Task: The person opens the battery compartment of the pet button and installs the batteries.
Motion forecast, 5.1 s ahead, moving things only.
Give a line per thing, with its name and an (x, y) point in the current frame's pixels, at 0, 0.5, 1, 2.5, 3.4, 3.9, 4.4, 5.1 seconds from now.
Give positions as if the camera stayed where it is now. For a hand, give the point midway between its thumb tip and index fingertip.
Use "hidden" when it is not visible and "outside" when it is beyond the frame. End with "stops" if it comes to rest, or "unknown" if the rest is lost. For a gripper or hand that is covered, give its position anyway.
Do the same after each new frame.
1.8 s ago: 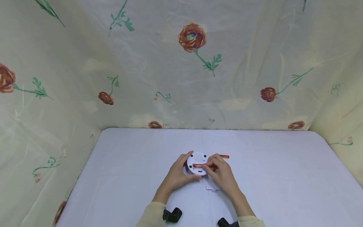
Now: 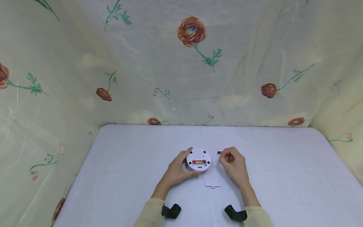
red and gold battery: (222, 153) (223, 153) (222, 153) (222, 150) (218, 151) (213, 153) (208, 158) (202, 162)
right hand: (226, 154) (226, 148) (225, 150) (224, 148) (220, 150) (215, 152) (211, 156) (207, 159)

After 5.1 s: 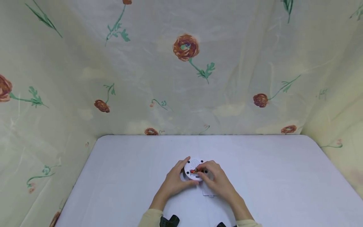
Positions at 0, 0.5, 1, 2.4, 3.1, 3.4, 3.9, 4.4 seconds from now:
right hand: (203, 167) (202, 168) (200, 168) (200, 160) (200, 161) stops

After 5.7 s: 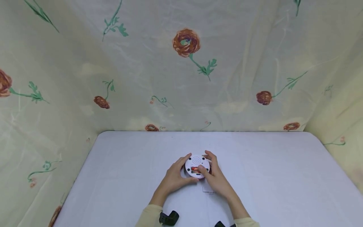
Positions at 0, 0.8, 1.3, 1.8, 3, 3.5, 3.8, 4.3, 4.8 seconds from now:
white battery cover: (208, 188) (209, 189) (208, 191) (210, 190) (205, 182) (202, 177) (200, 174) stops
right hand: (208, 155) (212, 178) (212, 187) (214, 185) (208, 179) (205, 174) (203, 172) stops

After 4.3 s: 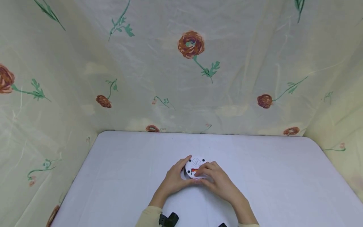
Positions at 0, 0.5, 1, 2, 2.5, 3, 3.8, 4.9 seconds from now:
right hand: (203, 174) (202, 174) (203, 177) (202, 172) (200, 172) (200, 170) (202, 164) (206, 164)

